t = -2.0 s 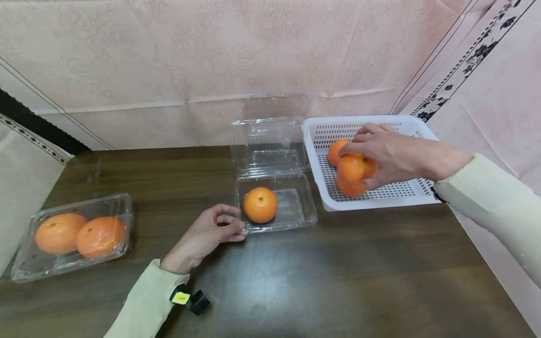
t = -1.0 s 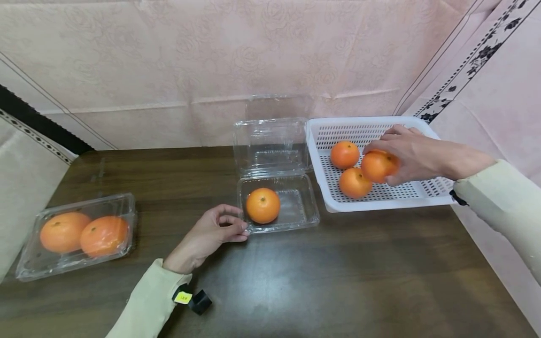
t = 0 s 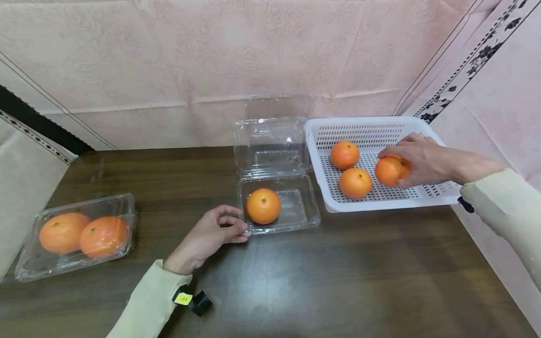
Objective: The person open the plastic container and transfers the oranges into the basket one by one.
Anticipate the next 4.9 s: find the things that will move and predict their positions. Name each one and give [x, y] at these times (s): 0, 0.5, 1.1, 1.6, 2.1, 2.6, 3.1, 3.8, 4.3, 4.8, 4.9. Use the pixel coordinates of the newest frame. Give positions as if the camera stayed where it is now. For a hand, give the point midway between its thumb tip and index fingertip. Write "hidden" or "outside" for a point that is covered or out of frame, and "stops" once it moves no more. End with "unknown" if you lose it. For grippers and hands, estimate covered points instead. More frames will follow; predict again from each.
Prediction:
orange: [393, 171] [393, 174] [391, 177] stops
right hand: [383, 174] [384, 177] [382, 179] [380, 179] [378, 179] [376, 180] [379, 178] [374, 175] [366, 174] [355, 174] [353, 175]

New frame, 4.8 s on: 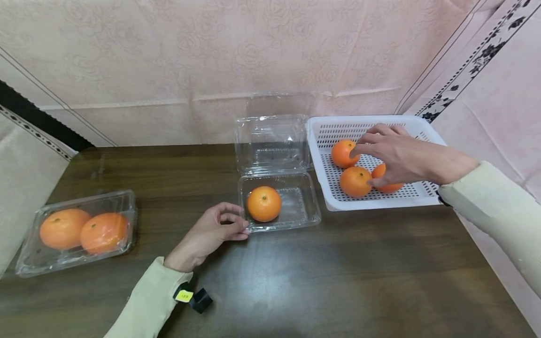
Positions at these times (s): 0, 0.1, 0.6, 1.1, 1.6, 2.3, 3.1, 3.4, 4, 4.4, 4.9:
right hand: [356, 173] [354, 174] [343, 172] [330, 173] [311, 180] [286, 193] [271, 198] [267, 200] [262, 207] [258, 211] [258, 210]

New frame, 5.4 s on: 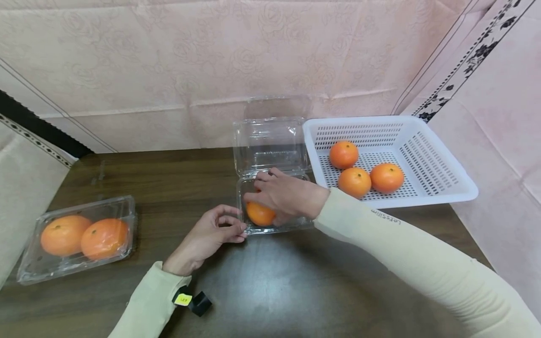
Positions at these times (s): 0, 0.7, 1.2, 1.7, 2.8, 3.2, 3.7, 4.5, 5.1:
orange: [262, 208] [266, 208] [272, 203] [281, 195] [294, 182] [298, 178] [307, 170] [324, 161] [337, 155]
right hand: [259, 214] [263, 211] [268, 206] [277, 200] [290, 185] [295, 182] [302, 173] [321, 164] [330, 157]

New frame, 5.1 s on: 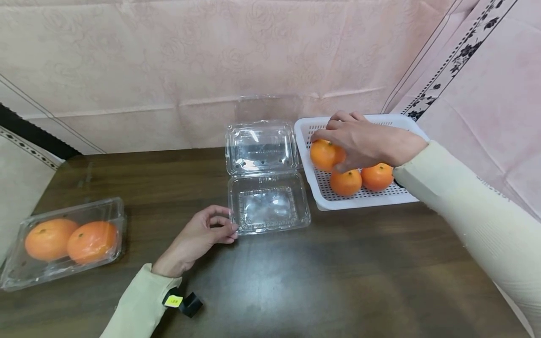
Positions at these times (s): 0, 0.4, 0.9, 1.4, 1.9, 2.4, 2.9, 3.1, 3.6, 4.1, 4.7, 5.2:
orange: [327, 154] [331, 152] [336, 148] [345, 144] [352, 142] [356, 141] [361, 141] [363, 142] [365, 146] [364, 148] stops
right hand: [321, 156] [326, 154] [330, 151] [339, 146] [345, 144] [349, 141] [356, 141] [359, 142] [360, 146] [360, 148] [356, 149] [355, 149]

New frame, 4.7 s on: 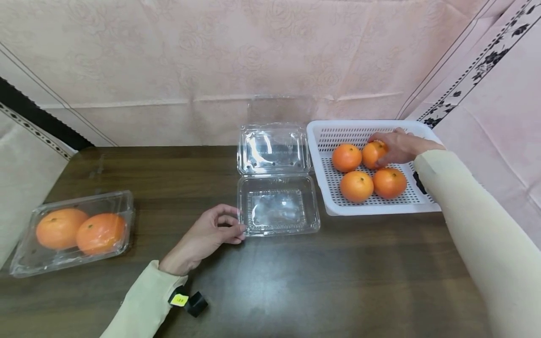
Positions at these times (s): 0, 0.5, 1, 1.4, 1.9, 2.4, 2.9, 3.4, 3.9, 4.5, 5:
clear plastic clamshell container: [276, 180] [276, 180] [276, 180] [276, 180] [276, 180] [276, 180] [276, 180] [276, 180] [275, 178] [250, 176] [236, 172]
clear plastic container with two oranges: [76, 232] [76, 232] [76, 232] [76, 232] [76, 232] [76, 232] [76, 232] [76, 232] [76, 232] [82, 232] [98, 242]
left hand: [240, 221] [240, 221] [239, 220] [237, 217] [214, 192] [198, 191] [145, 206] [61, 228] [28, 239] [38, 241] [56, 251]
right hand: [370, 154] [368, 154] [360, 151] [350, 152] [347, 151] [347, 158] [308, 176] [266, 218] [258, 235] [232, 232] [211, 229]

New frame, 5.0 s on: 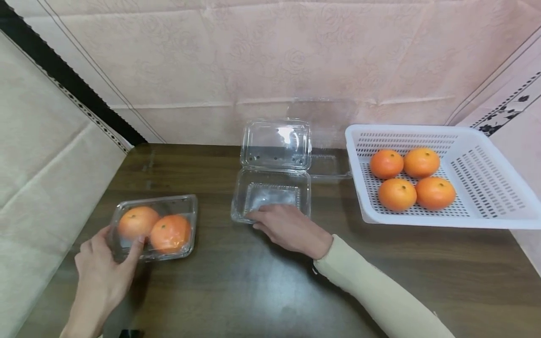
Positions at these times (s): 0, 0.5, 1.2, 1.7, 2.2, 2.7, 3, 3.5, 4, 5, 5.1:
clear plastic clamshell container: [274, 173] [251, 172] [247, 150] [250, 143] stops
clear plastic container with two oranges: [153, 228] [160, 241] [168, 247] [192, 244] [217, 239] [244, 233] [260, 231] [286, 225] [295, 219] [304, 210] [304, 210]
left hand: [119, 232] [126, 246] [134, 252] [159, 246] [188, 239] [215, 230] [232, 229] [258, 231] [270, 223] [267, 218] [267, 213]
right hand: [248, 225] [235, 223] [228, 194] [231, 177] [233, 174] [254, 183] [283, 214] [310, 244] [315, 236] [323, 220] [324, 215]

